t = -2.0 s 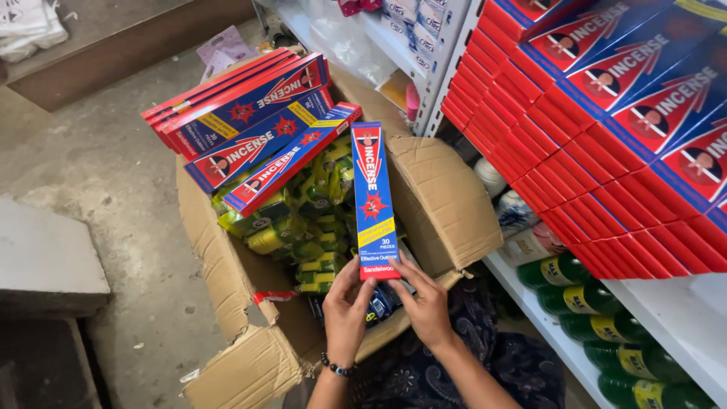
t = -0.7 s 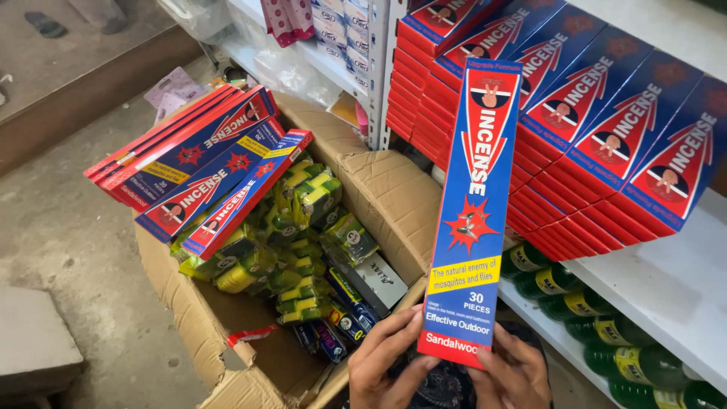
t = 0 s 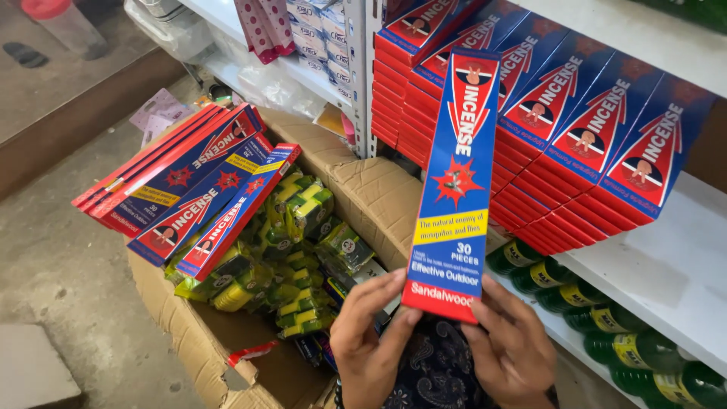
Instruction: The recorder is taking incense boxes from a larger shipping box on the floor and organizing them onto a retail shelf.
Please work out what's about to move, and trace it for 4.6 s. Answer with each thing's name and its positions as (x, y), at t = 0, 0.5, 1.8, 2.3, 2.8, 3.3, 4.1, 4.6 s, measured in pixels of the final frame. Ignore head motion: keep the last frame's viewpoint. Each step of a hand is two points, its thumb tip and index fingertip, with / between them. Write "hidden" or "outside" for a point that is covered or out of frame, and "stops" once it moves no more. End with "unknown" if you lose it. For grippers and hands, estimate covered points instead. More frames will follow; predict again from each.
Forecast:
red and blue incense box: (458, 174) (453, 128) (464, 56) (466, 42) (474, 33) (478, 29) (482, 25) (464, 32)
left hand: (417, 312)/(400, 277) (400, 238)/(386, 211) (396, 126)/(386, 102) (395, 106)/(384, 82) (399, 107)/(395, 63) (406, 109)/(403, 60) (416, 114)/(405, 59) (394, 154)/(379, 106)
right hand: (466, 324)/(478, 302) (446, 255)/(460, 232) (433, 147)/(441, 124) (430, 126)/(438, 103) (445, 101)/(453, 81) (447, 94)/(452, 77) (447, 88)/(451, 74) (429, 123)/(429, 96)

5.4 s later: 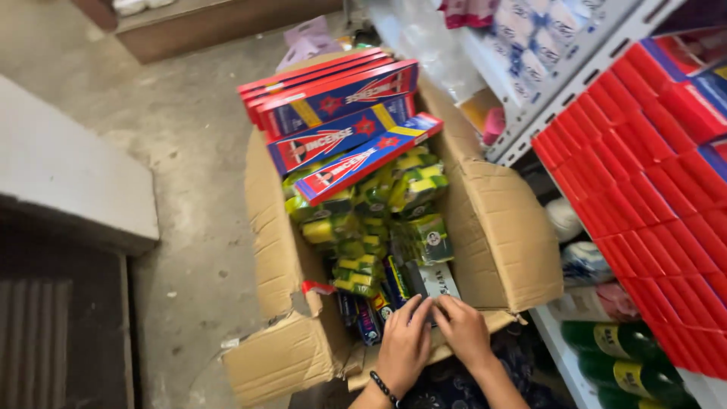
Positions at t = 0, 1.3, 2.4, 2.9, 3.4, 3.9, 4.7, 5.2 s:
red and blue incense box: (369, 157) (372, 141) (428, 210) (430, 220) (431, 226) (457, 231) (654, 334) (680, 360)
left hand: (424, 325)/(425, 298) (315, 193)/(310, 165) (410, 286)/(415, 266) (423, 311)/(424, 293) (427, 323)/(425, 315) (450, 364)/(447, 361) outside outside
right hand: (434, 306)/(435, 299) (347, 186)/(337, 167) (430, 290)/(436, 259) (434, 310)/(439, 291) (440, 321)/(445, 306) (467, 365)/(475, 352) outside outside

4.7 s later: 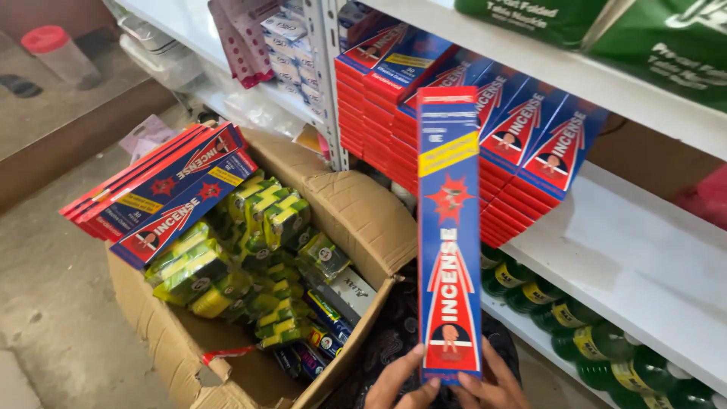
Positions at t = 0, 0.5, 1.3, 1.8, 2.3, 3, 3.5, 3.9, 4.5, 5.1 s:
red and blue incense box: (450, 231) (471, 238) (452, 211) (432, 186) (425, 157) (430, 116) (444, 92) (447, 81) stops
left hand: (435, 388)/(430, 384) (458, 391)/(457, 383) (433, 344)/(422, 336) (407, 314)/(396, 298) (386, 269)/(372, 246) (382, 202)/(364, 170) (381, 165)/(385, 125) (393, 146)/(398, 101) (406, 145)/(401, 95) (409, 146)/(395, 89)
right hand: (451, 383)/(464, 373) (473, 384)/(490, 372) (460, 359)/(473, 335) (441, 326)/(450, 300) (421, 283)/(433, 257) (406, 212)/(418, 188) (425, 165)/(434, 141) (434, 138)/(441, 117) (438, 130)/(444, 110) (434, 127)/(440, 112)

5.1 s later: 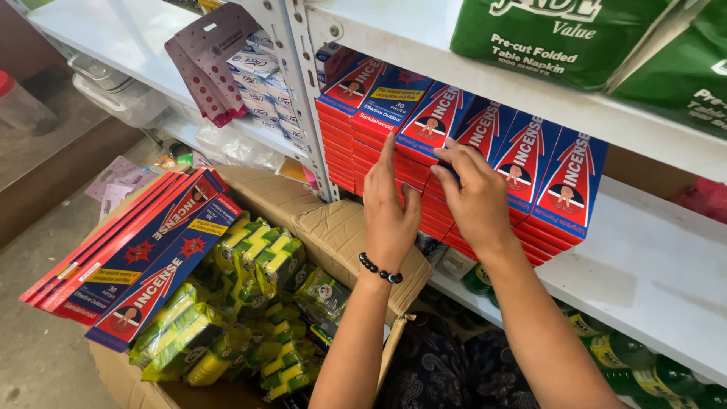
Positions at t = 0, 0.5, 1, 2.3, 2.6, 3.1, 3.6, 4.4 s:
red and blue incense box: (165, 272) (165, 272) (165, 272) (165, 272) (165, 272) (165, 272) (160, 256) (223, 266)
left hand: (409, 190)/(388, 134) (410, 192)/(393, 140) (410, 189)/(394, 142) (326, 387)/(305, 363) (324, 389)/(302, 363) (176, 374)/(154, 365) (87, 316)/(51, 313) (189, 344)/(178, 325)
right hand: (434, 168)/(439, 151) (432, 169)/(434, 153) (431, 167)/(432, 151) (326, 360)/(325, 350) (325, 356)/(324, 347) (307, 351)/(308, 343) (146, 329)/(140, 323) (237, 322)/(212, 309)

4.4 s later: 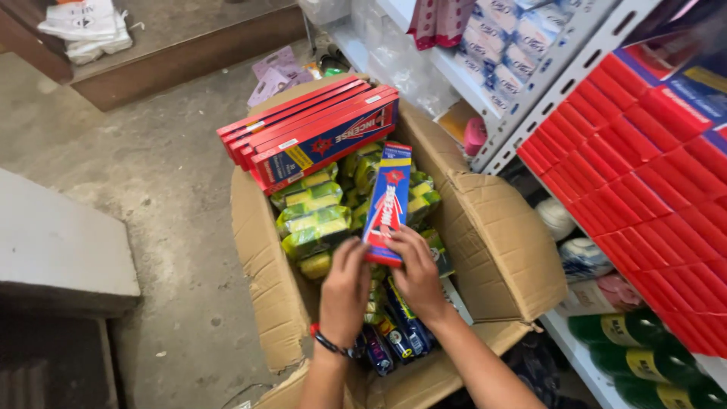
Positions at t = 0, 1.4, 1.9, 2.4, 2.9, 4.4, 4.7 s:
red and blue incense box: (389, 201) (455, 283) (509, 326) (651, 385) outside (683, 360) (650, 337)
left hand: (365, 264)/(364, 243) outside outside outside outside unknown
right hand: (396, 263)/(388, 242) outside outside outside outside outside outside

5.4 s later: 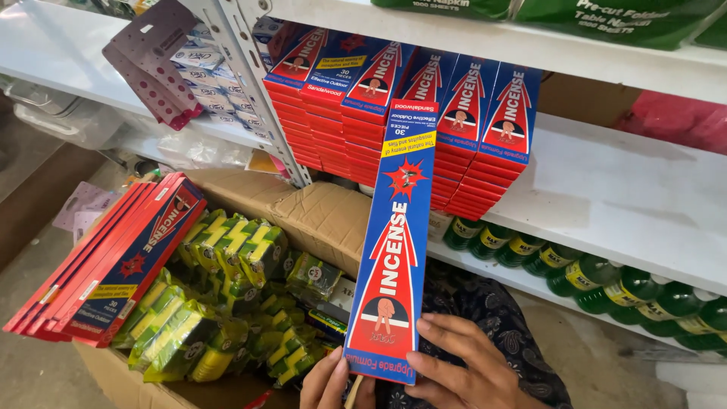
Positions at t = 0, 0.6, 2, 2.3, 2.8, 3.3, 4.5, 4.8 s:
red and blue incense box: (399, 222) (395, 212) (398, 157) (400, 145) (403, 133) (405, 120) (408, 95) (409, 90)
left hand: (371, 375)/(341, 364) (368, 360)/(345, 350) (373, 282)/(350, 259) (377, 268)/(353, 242) (382, 249)/(358, 221) (384, 229)/(360, 200) (405, 189)/(375, 151) (399, 181)/(377, 149)
right hand: (407, 391)/(414, 354) (399, 376)/(406, 336) (394, 286)/(403, 255) (398, 270)/(407, 239) (401, 251)/(410, 220) (401, 231)/(411, 201) (412, 181)/(417, 156) (414, 174)/(415, 153)

